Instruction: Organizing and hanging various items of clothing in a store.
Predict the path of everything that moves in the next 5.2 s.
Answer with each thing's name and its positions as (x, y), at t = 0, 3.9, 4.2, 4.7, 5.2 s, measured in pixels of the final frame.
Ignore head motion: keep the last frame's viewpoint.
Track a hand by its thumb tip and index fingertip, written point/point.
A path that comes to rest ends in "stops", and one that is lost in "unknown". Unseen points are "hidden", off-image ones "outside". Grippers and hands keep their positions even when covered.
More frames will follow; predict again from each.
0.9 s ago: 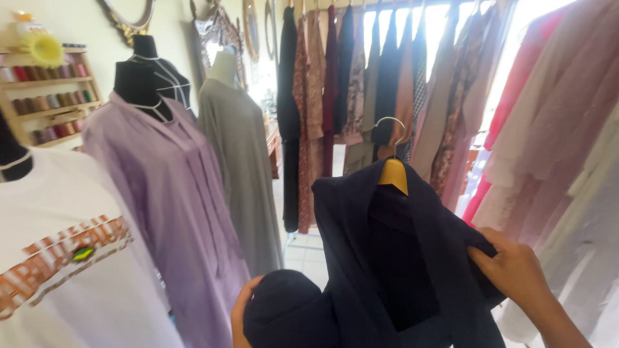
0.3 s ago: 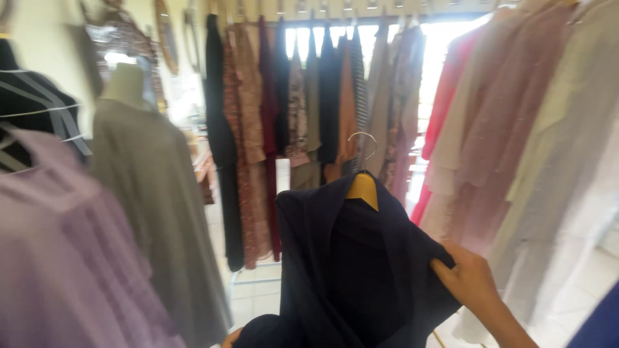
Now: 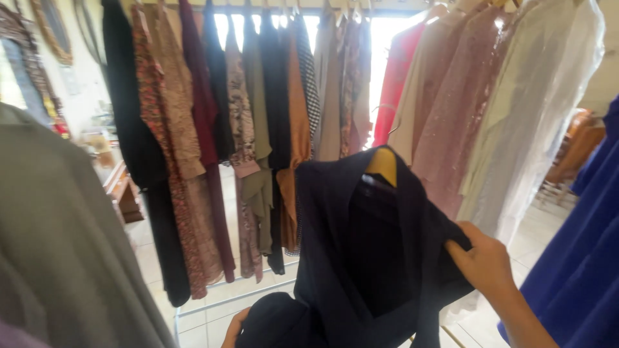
navy garment on a wooden hanger: (375, 256) outside outside (543, 154) outside
right hand: (449, 244)/(452, 226) outside outside (597, 121)/(600, 95) outside

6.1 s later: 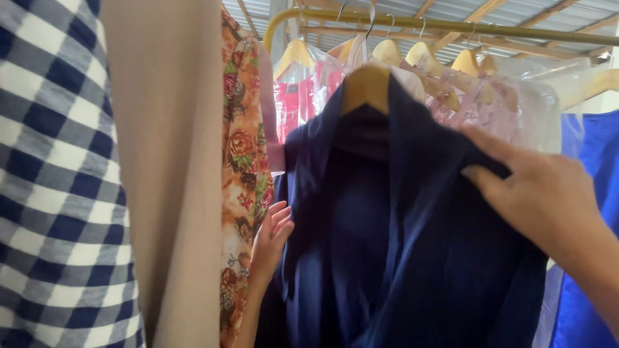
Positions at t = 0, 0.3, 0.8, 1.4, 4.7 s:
navy garment on a wooden hanger: (392, 232) (390, 186) (377, 181) (382, 191) hidden
left hand: (291, 223)/(283, 203) (320, 219)/(301, 211) (317, 202)/(336, 201) (341, 204)/(345, 199) unknown
right hand: (467, 178)/(464, 135) (441, 110)/(445, 70) (415, 85)/(420, 57) (416, 87)/(409, 62) unknown

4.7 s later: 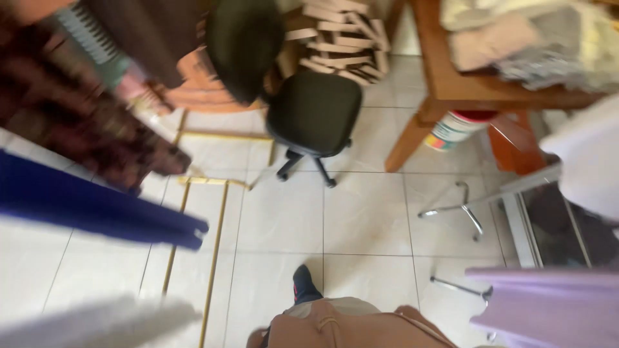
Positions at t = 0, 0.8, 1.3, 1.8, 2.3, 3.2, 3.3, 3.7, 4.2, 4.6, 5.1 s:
small pink garment in a plastic bag: (493, 41) (493, 41) (493, 41) (493, 41) (493, 41) (474, 42) (477, 38) (469, 39) (455, 58) (452, 87) (529, 71)
right hand: (388, 314)/(389, 306) (406, 310)/(407, 317) (448, 159)/(455, 150) (439, 95)/(449, 85) (483, 85)/(509, 89) (465, 74)/(471, 77) (458, 74)/(465, 74) (435, 78)/(441, 78) (432, 83)/(451, 84) (438, 102)/(449, 101) (535, 74)/(557, 92)

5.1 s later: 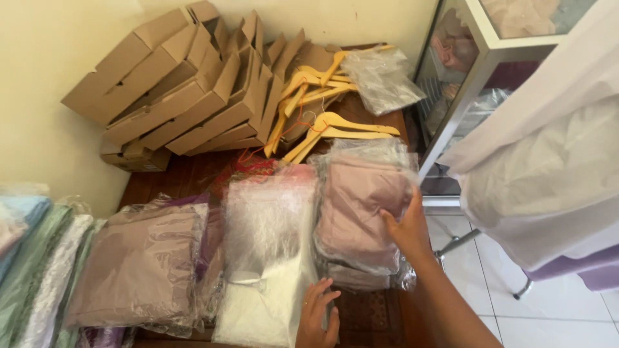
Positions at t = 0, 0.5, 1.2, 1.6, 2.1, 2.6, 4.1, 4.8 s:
small pink garment in a plastic bag: (363, 211) (362, 205) (361, 203) (356, 209) (350, 199) (349, 193) (375, 240) (375, 240)
folded dark gray garment: (354, 225) (354, 225) (354, 225) (354, 225) (354, 225) (368, 239) (368, 289) (347, 321)
clear plastic garment bag: hidden hidden hidden hidden (381, 254) (380, 237) (387, 275) (385, 298)
left hand: (332, 308)/(335, 295) (334, 308)/(340, 297) (354, 314)/(355, 293) (349, 261)/(344, 253) (323, 228)/(329, 226) (319, 223)/(323, 213) (314, 279)/(325, 257) (297, 316)/(286, 292)
right hand: (380, 212)/(403, 190) (347, 236)/(354, 209) (389, 228)/(400, 217) (398, 228)/(399, 217) (389, 232)/(400, 221) (372, 233)/(408, 220) (462, 245)/(422, 230) (474, 246)/(467, 237)

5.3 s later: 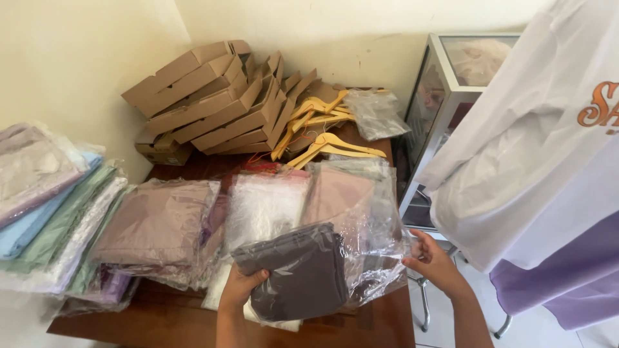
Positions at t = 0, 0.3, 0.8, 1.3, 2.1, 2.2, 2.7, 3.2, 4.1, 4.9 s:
folded dark gray garment: (293, 273) (285, 266) (295, 274) (311, 272) (405, 215) (415, 209) (411, 252) (395, 262) (371, 263) (357, 275)
clear plastic garment bag: (329, 266) (322, 258) (334, 270) (349, 277) (310, 265) (291, 259) (305, 189) (346, 184) (345, 192) (345, 192)
left hand: (267, 272)/(266, 253) (261, 267)/(261, 252) (271, 274)/(271, 267) (288, 271)/(286, 255) (239, 253)/(247, 246) (230, 257)/(236, 249) (254, 238)/(257, 229) (300, 226)/(304, 223) (307, 241)/(324, 250) (339, 284)/(332, 265)
right hand: (406, 262)/(406, 237) (416, 250)/(421, 252) (401, 250)/(380, 255) (348, 280)/(345, 253) (423, 213)/(428, 203) (434, 207)/(440, 199) (426, 239)/(433, 231) (414, 250)/(417, 238) (409, 239)/(398, 232) (377, 268)/(383, 252)

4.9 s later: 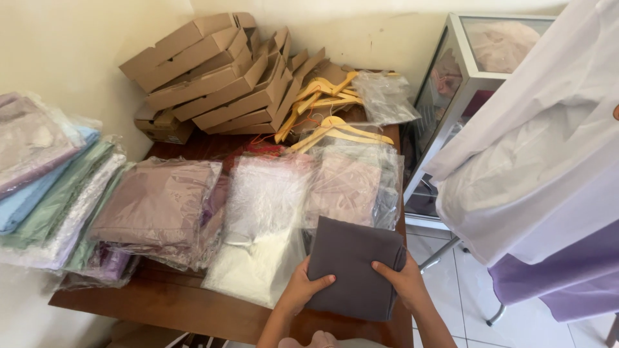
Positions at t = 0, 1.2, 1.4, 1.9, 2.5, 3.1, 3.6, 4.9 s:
folded dark gray garment: (354, 269) (356, 282) (359, 283) (362, 288) stops
large mauve garment in a plastic bag: (155, 202) (155, 202) (155, 202) (155, 202) (155, 202) (118, 228) (203, 201) (153, 223)
left hand: (334, 276)/(329, 256) (347, 311)/(331, 277) (348, 310)/(330, 277) (340, 330)/(335, 303) (218, 274)/(211, 260) (177, 262)/(179, 253) (199, 228)/(211, 213) (175, 248)/(172, 226)
right hand: (376, 263)/(383, 246) (347, 302)/(347, 274) (347, 301)/(346, 274) (350, 303)/(350, 272) (276, 259)/(275, 248) (213, 202)/(218, 197) (330, 199)/(314, 200) (314, 243)/(300, 217)

